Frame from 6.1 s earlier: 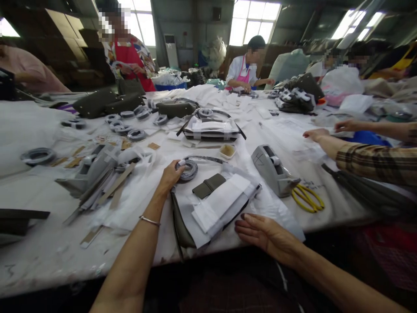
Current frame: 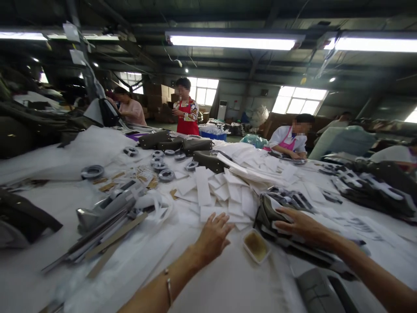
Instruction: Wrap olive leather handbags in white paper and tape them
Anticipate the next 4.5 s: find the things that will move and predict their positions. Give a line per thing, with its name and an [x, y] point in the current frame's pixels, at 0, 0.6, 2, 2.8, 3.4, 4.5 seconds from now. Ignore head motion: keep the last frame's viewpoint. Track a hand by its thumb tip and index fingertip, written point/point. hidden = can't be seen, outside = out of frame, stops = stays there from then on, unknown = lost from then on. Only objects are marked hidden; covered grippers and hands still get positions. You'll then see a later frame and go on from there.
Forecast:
olive handbag wrapped in white paper: [290, 222] [302, 214] stops
olive leather handbag with gold clasp: [210, 162] [206, 160] [208, 284] outside outside outside
right hand: [274, 218]/[271, 208] [204, 159]/[207, 153] outside outside outside outside

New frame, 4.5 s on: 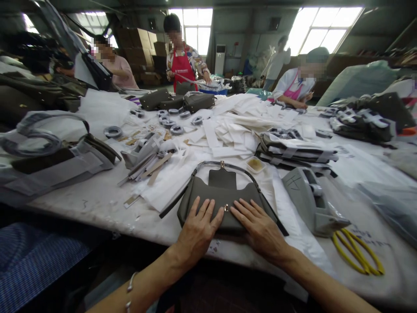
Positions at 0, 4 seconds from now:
left hand: [214, 223]/[223, 209] [220, 212]/[222, 202]
right hand: [244, 227]/[230, 210] [244, 104]/[245, 108]

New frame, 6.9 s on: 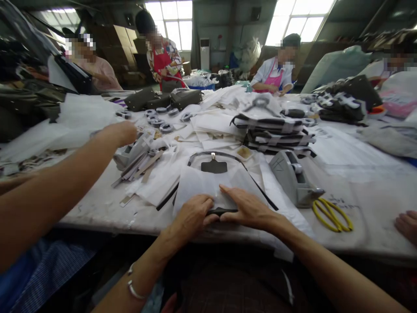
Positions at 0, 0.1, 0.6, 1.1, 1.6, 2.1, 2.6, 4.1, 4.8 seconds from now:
left hand: [216, 216]/[215, 211] [214, 215]/[214, 208] [220, 214]/[218, 199] [224, 219]/[220, 205] [225, 215]/[227, 203] [220, 219]/[225, 204] [213, 207]/[221, 202] [211, 193]/[214, 193] [212, 182]/[213, 181]
right hand: [222, 216]/[218, 188] [221, 202]/[219, 187] [217, 207]/[216, 199] [218, 210]/[216, 203] [223, 215]/[217, 205] [217, 193]/[211, 189] [235, 229]/[217, 198] [212, 185]/[209, 179] unknown

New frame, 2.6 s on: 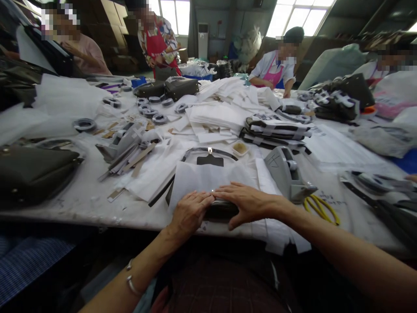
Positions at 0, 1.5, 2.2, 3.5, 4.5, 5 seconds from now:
white wrapping paper sheet: [212, 180] [213, 181] [212, 185] [214, 189] [211, 190] [209, 190]
left hand: [207, 204]/[216, 199] [205, 189]/[208, 189] [207, 178]/[208, 176] [207, 171]/[203, 174] [207, 183]/[215, 191] [215, 211]/[217, 201]
right hand: [229, 226]/[212, 195] [206, 181]/[204, 174] unknown

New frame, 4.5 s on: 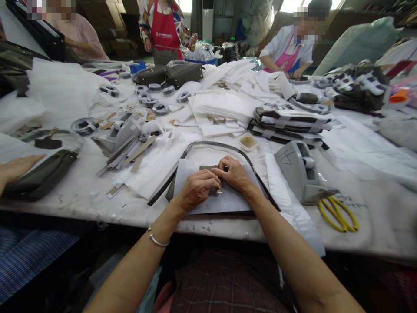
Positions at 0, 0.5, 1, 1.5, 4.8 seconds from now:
left hand: [212, 182]/[220, 190] [220, 212]/[222, 201] [219, 211]/[222, 201] [217, 216]/[221, 202] [219, 204]/[227, 198]
right hand: [213, 169]/[222, 173] [211, 172]/[220, 174] [218, 192]/[213, 194] [217, 190]/[216, 194] [218, 120]/[217, 120]

